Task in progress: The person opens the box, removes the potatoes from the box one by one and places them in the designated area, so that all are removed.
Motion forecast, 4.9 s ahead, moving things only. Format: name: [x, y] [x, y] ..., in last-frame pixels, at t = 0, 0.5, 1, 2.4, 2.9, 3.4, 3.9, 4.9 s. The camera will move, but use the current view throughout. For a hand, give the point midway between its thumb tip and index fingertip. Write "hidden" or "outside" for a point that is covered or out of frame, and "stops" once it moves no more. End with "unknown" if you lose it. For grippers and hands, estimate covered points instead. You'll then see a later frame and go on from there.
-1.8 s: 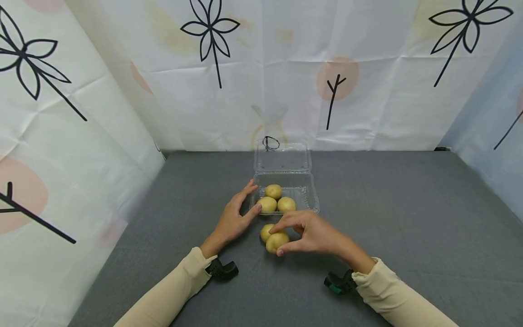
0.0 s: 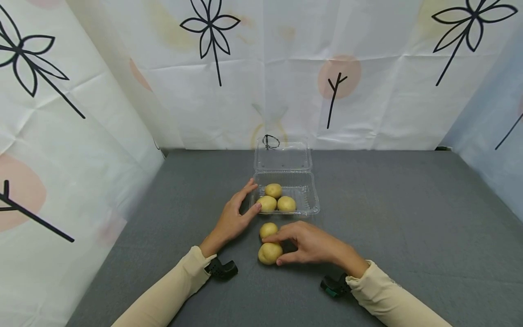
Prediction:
right hand: [269, 254] [268, 253] [267, 252] [274, 241] [280, 223] [289, 209] [289, 208] [283, 202]

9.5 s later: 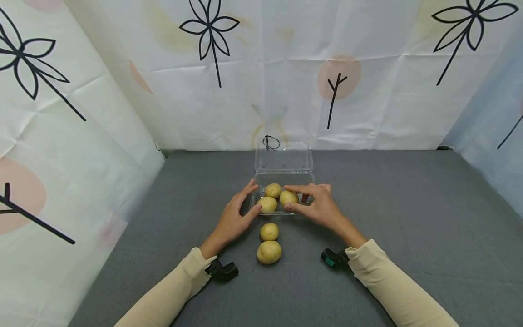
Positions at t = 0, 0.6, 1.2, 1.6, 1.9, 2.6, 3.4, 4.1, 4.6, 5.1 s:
yellow potato: [288, 199] [290, 198] [289, 198] [288, 199] [287, 201] [285, 214] [289, 231] stops
right hand: [284, 199] [286, 198] [285, 199] [285, 200] [284, 201] [281, 216] [284, 233] [285, 235] stops

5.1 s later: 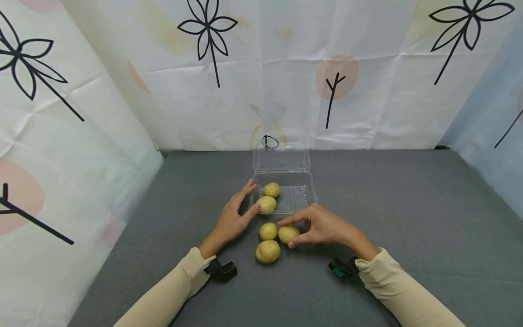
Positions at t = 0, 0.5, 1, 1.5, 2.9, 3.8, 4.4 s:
right hand: [282, 237] [281, 238] [281, 238] [283, 237] [283, 226] [286, 213] [287, 209]

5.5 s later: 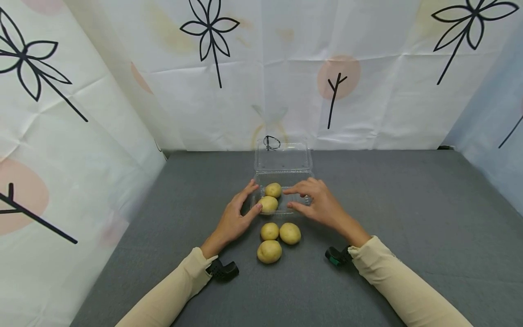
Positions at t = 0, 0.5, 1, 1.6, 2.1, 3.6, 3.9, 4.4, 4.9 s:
right hand: [284, 201] [279, 202] [272, 203] [269, 203] stops

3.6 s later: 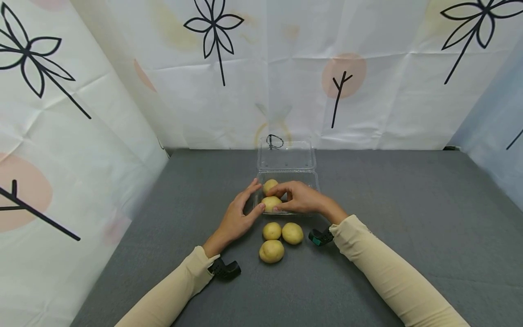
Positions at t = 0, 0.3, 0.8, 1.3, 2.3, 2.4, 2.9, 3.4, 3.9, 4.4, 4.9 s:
yellow potato: [272, 204] [272, 204] [273, 205] [274, 203] [277, 200] [278, 200] [284, 199] [285, 199] [287, 200] [289, 202] [290, 204]
right hand: [269, 204] [269, 204] [269, 204] [270, 203] [274, 200] [275, 200] [281, 200] [284, 200] [285, 200] [287, 202] [290, 204]

